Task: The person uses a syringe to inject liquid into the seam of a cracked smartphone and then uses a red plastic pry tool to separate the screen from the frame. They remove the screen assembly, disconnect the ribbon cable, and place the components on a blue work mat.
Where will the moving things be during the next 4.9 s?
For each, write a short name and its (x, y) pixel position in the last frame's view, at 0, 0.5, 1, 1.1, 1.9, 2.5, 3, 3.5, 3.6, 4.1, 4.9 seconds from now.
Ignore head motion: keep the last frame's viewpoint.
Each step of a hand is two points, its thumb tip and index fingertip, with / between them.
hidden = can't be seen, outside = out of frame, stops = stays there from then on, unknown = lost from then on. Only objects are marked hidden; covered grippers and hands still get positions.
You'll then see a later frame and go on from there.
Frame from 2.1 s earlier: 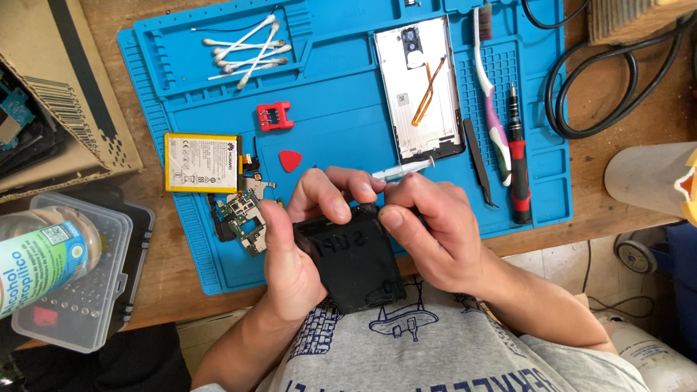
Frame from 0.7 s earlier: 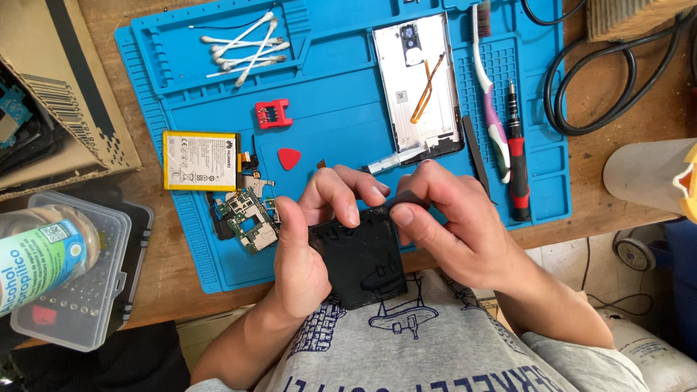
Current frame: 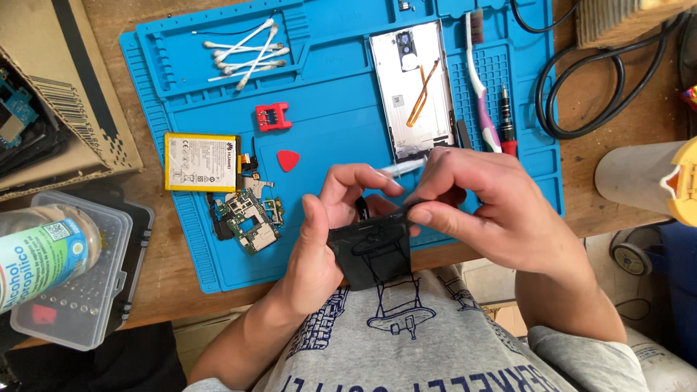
phone screen assembly with black front and silver back: (371, 250) (371, 253) (369, 254) (368, 254) (385, 254) (374, 255) (374, 253) (365, 258) (361, 263) (354, 264) (393, 245)
black phone frame with metal plate: (370, 246) (369, 249) (368, 250) (367, 250) (384, 250) (373, 251) (373, 248) (364, 255) (356, 261) (349, 261) (390, 241)
thin dark translucent plastic pry card: (414, 205) hidden hidden hidden (410, 217) hidden hidden hidden hidden (420, 256) hidden
left hand: (304, 200)/(383, 190) (318, 197)/(394, 183) (326, 188)/(398, 178) (330, 187)/(400, 178) (338, 197)/(417, 183) (319, 201)/(412, 165) (321, 197)/(408, 162) (288, 255)/(393, 164) (287, 304)/(392, 171) (279, 317)/(385, 165) (340, 306)/(413, 195)
right hand: (414, 214)/(419, 214) (394, 211)/(419, 211) (394, 210)/(414, 205) (394, 209)/(414, 204) (408, 209)/(424, 213) (398, 221)/(415, 222) (395, 216)/(414, 216) (410, 236)/(405, 217) (413, 251)/(397, 231) (416, 252)/(400, 244) (554, 161)/(518, 194)

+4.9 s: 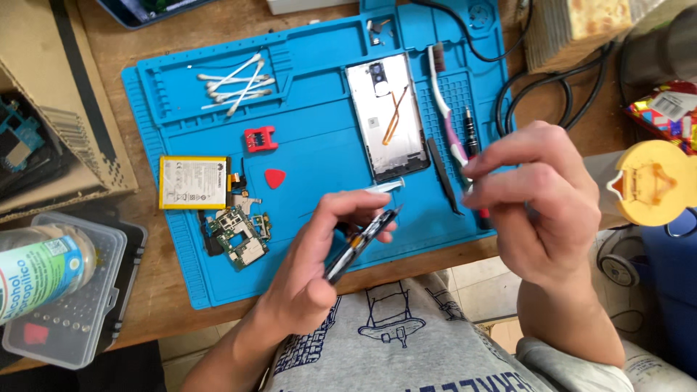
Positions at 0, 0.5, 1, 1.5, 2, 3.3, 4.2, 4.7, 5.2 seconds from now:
phone screen assembly with black front and silver back: (362, 246) (320, 241) (311, 253) (316, 240) (319, 238) stops
black phone frame with metal plate: (358, 243) (316, 239) (304, 251) (312, 240) (316, 239) stops
clear syringe with green needle hub: (380, 188) (366, 194) (476, 181) (475, 243) (454, 254) (433, 260) (435, 297) stops
left hand: (310, 292)/(382, 205) (271, 306)/(341, 197) (269, 325)/(329, 201) (317, 314)/(314, 184) (332, 306)/(308, 185) (340, 303)/(303, 186) (348, 299)/(300, 187) (355, 280)/(298, 185) (357, 283)/(298, 188)
right hand: (497, 170)/(470, 200) (362, 214)/(364, 186) (455, 187)/(479, 169) (506, 258)/(527, 231) (475, 274)/(487, 251) (457, 284)/(469, 265) (450, 324)/(476, 320) (450, 320)/(479, 323) (455, 325)/(481, 325)

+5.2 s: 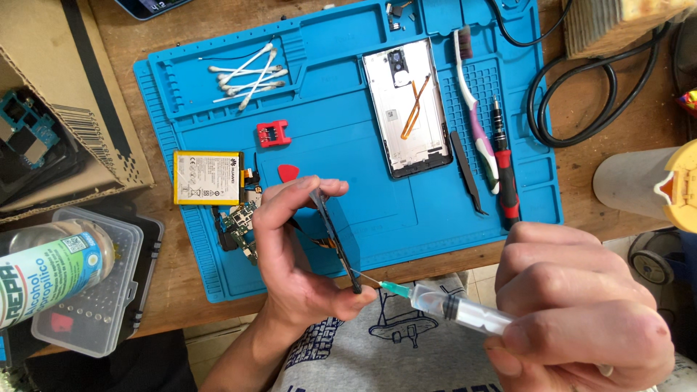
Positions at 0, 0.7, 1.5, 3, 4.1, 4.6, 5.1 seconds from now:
phone screen assembly with black front and silver back: (339, 240) (340, 239) (351, 245) (368, 282) (364, 272) (371, 275) (378, 290)
black phone frame with metal plate: (335, 240) (335, 239) (349, 245) (368, 277) (363, 268) (369, 269) (368, 279)
clear syringe with green needle hub: (462, 310) (467, 318) (412, 202) (380, 211) stops
thin dark translucent plastic pry card: hidden hidden hidden (416, 235) (419, 220) (415, 224) (416, 274)
left hand: (374, 291)/(312, 187) (375, 288)/(308, 186) (377, 298)/(337, 187) (325, 250)/(413, 245) (309, 229)/(402, 218) (317, 248)/(406, 216) (321, 305)/(402, 226)
right hand: (482, 349)/(511, 346) (489, 349)/(528, 347) (406, 225)/(411, 196) (418, 248)/(418, 232) (428, 233)/(429, 231) (423, 239)/(422, 230) (424, 278)/(420, 259)

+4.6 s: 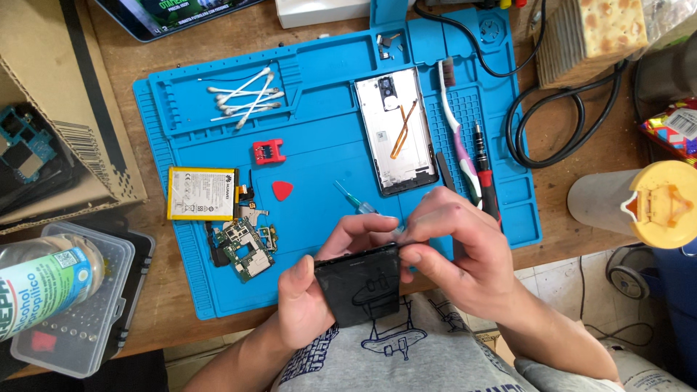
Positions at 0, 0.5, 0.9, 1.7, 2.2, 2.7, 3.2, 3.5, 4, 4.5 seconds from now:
phone screen assembly with black front and silver back: (360, 285) (367, 297) (373, 307) (373, 313) (367, 310) (374, 315) (372, 327) (374, 328) (364, 327) (377, 333)
black phone frame with metal plate: (358, 279) (358, 287) (349, 293) (340, 287) (328, 279) (338, 288) (333, 292) (325, 290) (296, 265) (236, 259)
thin dark translucent plastic pry card: (401, 236) (402, 283) (413, 291) (418, 293) (425, 303) (420, 287) (420, 302) (432, 315) (461, 313) (489, 310)
left hand: (309, 258)/(393, 229) (314, 309)/(390, 238) (320, 331)/(366, 223) (312, 337)/(343, 203) (305, 334)/(320, 192) (324, 346)/(335, 196) (322, 359)/(325, 197) (295, 349)/(316, 194) (243, 330)/(280, 187) (140, 308)/(209, 176)
right hand: (409, 250)/(408, 242) (410, 286)/(406, 268) (420, 290)/(408, 278) (431, 289)/(414, 280) (435, 298)/(418, 290) (416, 294)/(394, 272) (417, 315)/(388, 292) (428, 320)/(391, 299) (416, 318)/(400, 306) (445, 340)/(429, 317)

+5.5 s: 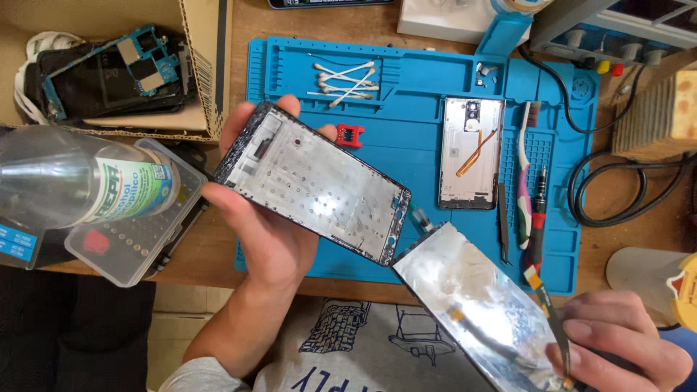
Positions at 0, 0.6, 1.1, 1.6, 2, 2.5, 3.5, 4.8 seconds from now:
phone screen assembly with black front and silver back: (481, 310) (515, 301) (485, 263) (439, 248) (410, 234) (401, 209) (395, 195) (390, 187)
black phone frame with metal plate: (316, 183) (337, 177) (383, 250) (379, 259) (455, 221) stops
thin dark translucent plastic pry card: (610, 359) hidden hidden (551, 311) (505, 302) (469, 290) (479, 268) (494, 265)
left hand: (209, 192)/(250, 113) (267, 234)/(236, 123) (366, 321)/(312, 245) (381, 295)/(370, 239) (394, 269)/(412, 223) (393, 236)/(399, 179) (390, 225)/(398, 173) (391, 215)/(394, 192)
right hand: (544, 344)/(564, 340) (571, 331)/(600, 328) (551, 297)/(574, 296) (501, 284)/(509, 289) (461, 273)/(469, 280) (460, 289)/(469, 281) (508, 267)/(520, 265) (444, 259)/(465, 227)

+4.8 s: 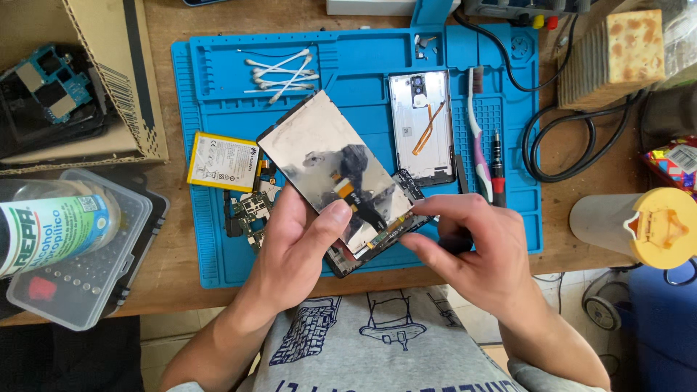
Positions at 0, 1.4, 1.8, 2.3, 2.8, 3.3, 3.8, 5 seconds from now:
phone screen assembly with black front and silver back: (340, 179) (356, 183) (358, 189) (339, 190) (339, 195) (341, 196) (348, 203) (374, 219)
thin dark translucent plastic pry card: (455, 240) (458, 246) (444, 243) (453, 227) (437, 197) (442, 193) (436, 199) hidden
left hand: (342, 208)/(346, 183) (356, 221)/(356, 176) (362, 231)/(360, 187) (342, 226)/(347, 189) (335, 226)/(347, 176) (333, 229)/(340, 172) (342, 231)/(354, 188) (345, 231)/(371, 198)
right hand: (407, 242)/(422, 207) (408, 262)/(429, 243) (399, 244)/(412, 230) (417, 242)/(419, 200) (451, 198)/(473, 205) (435, 201)/(459, 166) (444, 218)/(469, 169) (401, 207)/(415, 204)

